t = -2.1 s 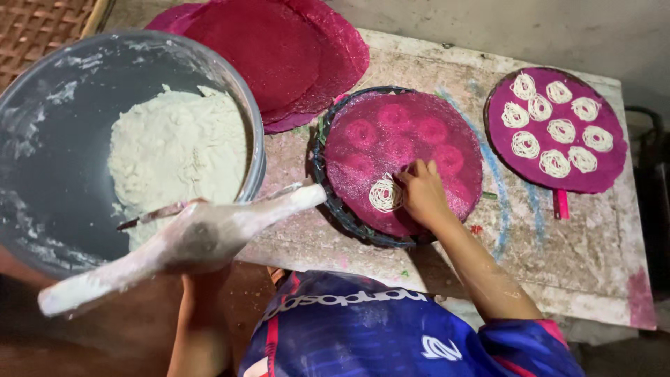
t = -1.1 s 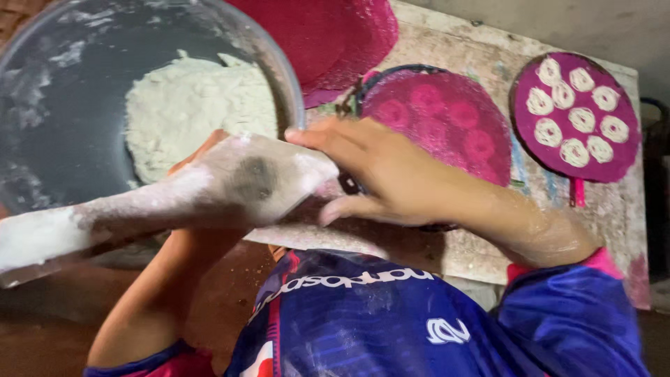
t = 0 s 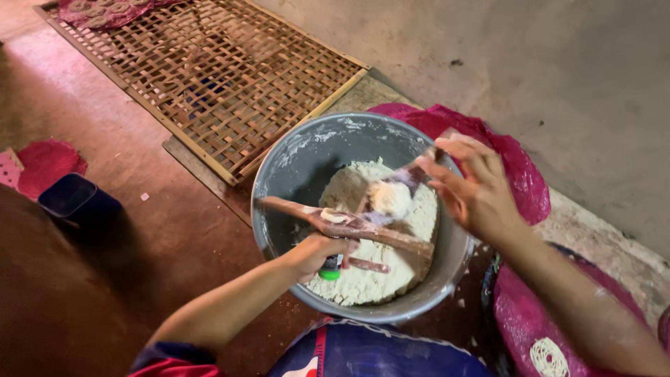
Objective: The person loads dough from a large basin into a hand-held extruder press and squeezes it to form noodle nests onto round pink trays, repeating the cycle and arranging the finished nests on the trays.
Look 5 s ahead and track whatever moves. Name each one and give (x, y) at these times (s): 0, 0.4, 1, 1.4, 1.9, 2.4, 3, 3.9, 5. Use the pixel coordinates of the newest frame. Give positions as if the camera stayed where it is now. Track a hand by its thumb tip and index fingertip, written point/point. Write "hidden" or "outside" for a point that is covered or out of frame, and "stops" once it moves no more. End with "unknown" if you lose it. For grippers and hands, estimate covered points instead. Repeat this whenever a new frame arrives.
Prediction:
wooden press plunger with white piston: (392, 197) (340, 155) (292, 153) (283, 154) (290, 152) (291, 153) (363, 178) (337, 128) (376, 172)
wooden press barrel with green nozzle: (340, 225) (314, 210) (279, 206) (275, 208) (281, 206) (283, 205) (318, 222) (313, 173) (334, 208)
dough-covered knife: (366, 265) (366, 265) (328, 250) (328, 248) (328, 245) (361, 237) (414, 225) (367, 227) (382, 206)
left hand: (352, 246)/(360, 236) (341, 210)/(328, 184) (293, 213)/(286, 198) (288, 213)/(276, 192) (291, 212)/(281, 187) (291, 214)/(284, 193) (326, 221)/(328, 194) (325, 188)/(312, 143) (343, 217)/(345, 187)
right hand: (432, 190)/(423, 166) (382, 206)/(387, 189) (353, 263)/(345, 240) (341, 219)/(343, 221) (355, 250)/(344, 250) (330, 236)/(333, 237) (419, 223)/(409, 238) (382, 238)/(369, 215) (414, 222)/(404, 212)

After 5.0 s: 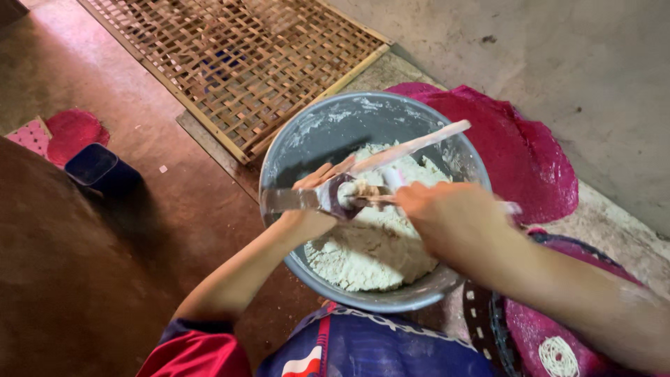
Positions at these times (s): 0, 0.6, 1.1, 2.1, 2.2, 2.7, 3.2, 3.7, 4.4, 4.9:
wooden press plunger with white piston: (387, 159) (405, 165) (403, 164) (364, 125) (339, 116) (302, 89) (578, 262) outside outside outside
wooden press barrel with green nozzle: (340, 196) (347, 197) (346, 197) (326, 181) (311, 168) (282, 144) (447, 273) (566, 366) outside (565, 376)
dough-covered knife: (389, 199) (393, 194) (379, 204) (364, 195) (359, 220) (348, 228) (341, 245) stops
dark basket tray with pink mesh: (571, 314) (571, 314) (571, 314) (571, 314) (571, 314) (571, 314) (571, 314) (571, 314) (540, 317) (596, 328)
left hand: (350, 205)/(353, 174) (361, 218)/(358, 174) (364, 213)/(360, 174) (331, 182)/(328, 150) (318, 174)/(322, 149) (297, 157)/(289, 122) (463, 303)/(476, 262) outside/(598, 376) (480, 251)/(476, 237) (552, 270)/(602, 267)
right hand: (422, 218)/(413, 207) (421, 205)/(415, 201) (421, 218)/(414, 209) (379, 219)/(362, 180) (377, 238)/(363, 208) (371, 249)/(353, 226) (602, 283)/(600, 213) outside outside outside

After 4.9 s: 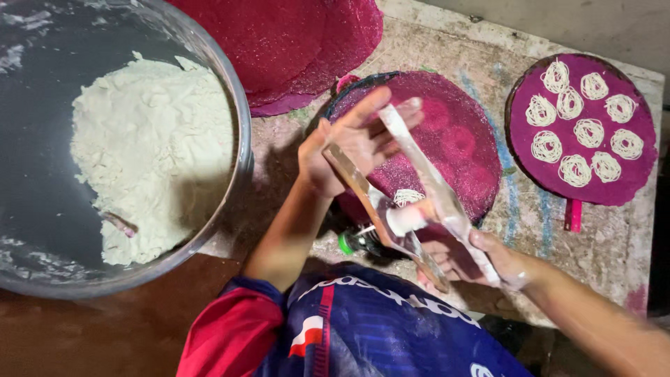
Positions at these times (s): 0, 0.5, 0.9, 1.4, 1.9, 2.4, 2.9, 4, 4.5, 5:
wooden press plunger with white piston: (442, 199) (450, 153) (447, 150) (444, 142) (439, 134) (433, 152) (409, 107) (421, 81) (480, 104) (515, 127)
wooden press barrel with green nozzle: (387, 223) (401, 165) (405, 163) (404, 154) (401, 141) (390, 169) (378, 125) (388, 90) (436, 109) (467, 127)
left hand: (320, 131)/(383, 94) (348, 90)/(364, 75) (347, 85)/(367, 81) (347, 72)/(365, 72) (362, 115)/(384, 131) (302, 74)/(363, 59) (303, 45)/(326, 51) (354, 84)/(364, 73) (357, 159)/(359, 153) (355, 154)/(353, 149)
right hand: (480, 231)/(424, 245) (487, 183)/(454, 209) (475, 177)/(463, 211) (469, 168)/(466, 201) (464, 160)/(449, 177) (462, 161)/(441, 186) (438, 121)/(440, 162) (444, 99)/(440, 128) (510, 133)/(471, 148) (542, 164)/(506, 162)

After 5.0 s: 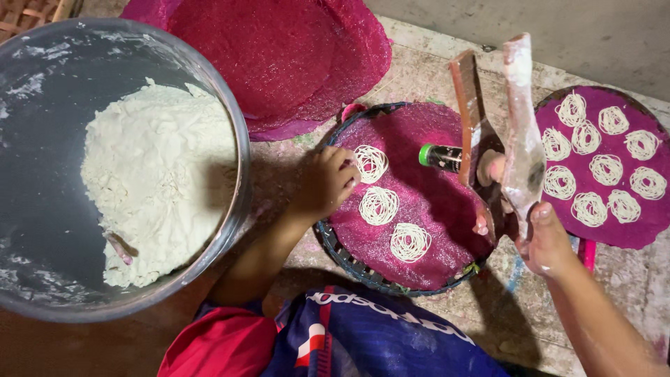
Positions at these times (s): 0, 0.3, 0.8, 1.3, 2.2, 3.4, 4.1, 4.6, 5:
wooden press plunger with white piston: (523, 162) (502, 159) (441, 106) (438, 95) (458, 84) (450, 155) (467, 149) (442, 171) (240, 376)
wooden press barrel with green nozzle: (473, 159) (458, 161) (407, 122) (405, 108) (427, 89) (422, 167) (435, 150) (388, 173) (203, 345)
left hand: (355, 183)/(354, 178) (355, 136)/(361, 123) (340, 29)/(369, 45) (345, 20)/(371, 39) (392, 73)/(400, 84) (370, 81)/(388, 103) (413, 115)/(428, 138) (408, 204)/(404, 167) outside/(257, 352)
right hand: (550, 204)/(513, 197) (531, 195)/(484, 200) (467, 126)/(466, 162) (458, 117)/(460, 142) (475, 103)/(472, 131) (476, 177)/(469, 191) (488, 171)/(479, 181) (469, 225)/(468, 192) outside/(301, 327)

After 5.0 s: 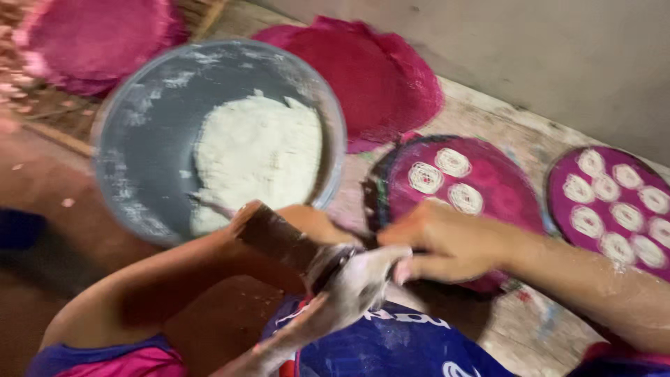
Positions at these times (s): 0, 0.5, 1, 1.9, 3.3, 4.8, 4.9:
wooden press plunger with white piston: (354, 291) (276, 186) (163, 116) (157, 116) (162, 80) (204, 116) (218, 114)
wooden press barrel with green nozzle: (325, 264) (177, 189) (144, 175) (144, 172) (145, 135) (168, 160) (179, 157)
dough-covered knife: (209, 203) (209, 203) (209, 203) (238, 227) (193, 156) (176, 146) (167, 152)
left hand: (342, 289)/(364, 277) (171, 212)/(197, 209) (175, 179)/(164, 158) (172, 170)/(147, 139) (179, 143)/(172, 122) (188, 164)/(173, 122) (201, 173)/(184, 123)
right hand: (391, 285)/(401, 262) (331, 174)/(311, 161) (263, 189)/(255, 172) (285, 246)/(265, 226) (256, 187)/(233, 156) (249, 161)/(229, 144) (214, 164)/(197, 147)

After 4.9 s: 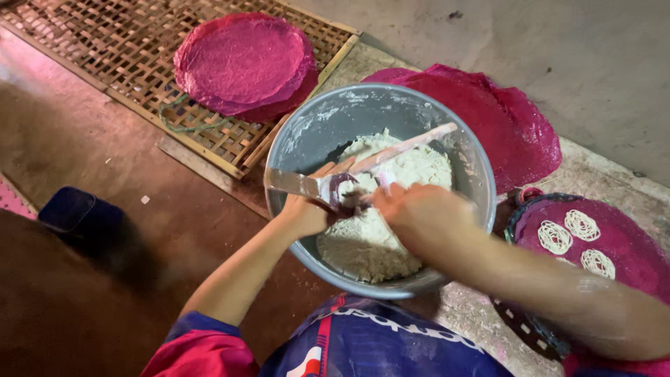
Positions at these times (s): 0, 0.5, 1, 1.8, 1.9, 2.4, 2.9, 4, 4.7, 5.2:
wooden press plunger with white piston: (382, 159) (349, 118) (316, 102) (660, 370) outside outside outside (641, 317) (659, 316) (638, 304)
wooden press barrel with green nozzle: (337, 194) (322, 172) (303, 150) (505, 307) (542, 339) (633, 329) outside (591, 308) (612, 312) (592, 292)
dough-covered knife: (368, 198) (369, 202) (358, 210) (344, 253) stops
dark basket tray with pink mesh: (588, 272) (588, 272) (588, 272) (588, 272) (588, 272) (588, 272) (546, 267) (596, 276) stops
left hand: (352, 210)/(350, 164) (330, 177)/(327, 152) (303, 146)/(281, 107) (515, 331)/(515, 302) (560, 355)/(577, 329) (589, 319)/(584, 274) (477, 238)/(484, 213) (563, 237)/(576, 240) (576, 234)/(589, 243) (555, 261)/(565, 273)
right hand: (399, 212)/(380, 193) (379, 224)/(371, 197) (376, 232)/(368, 207) (645, 375)/outside outside outside/(648, 360) outside outside outside outside/(646, 359)

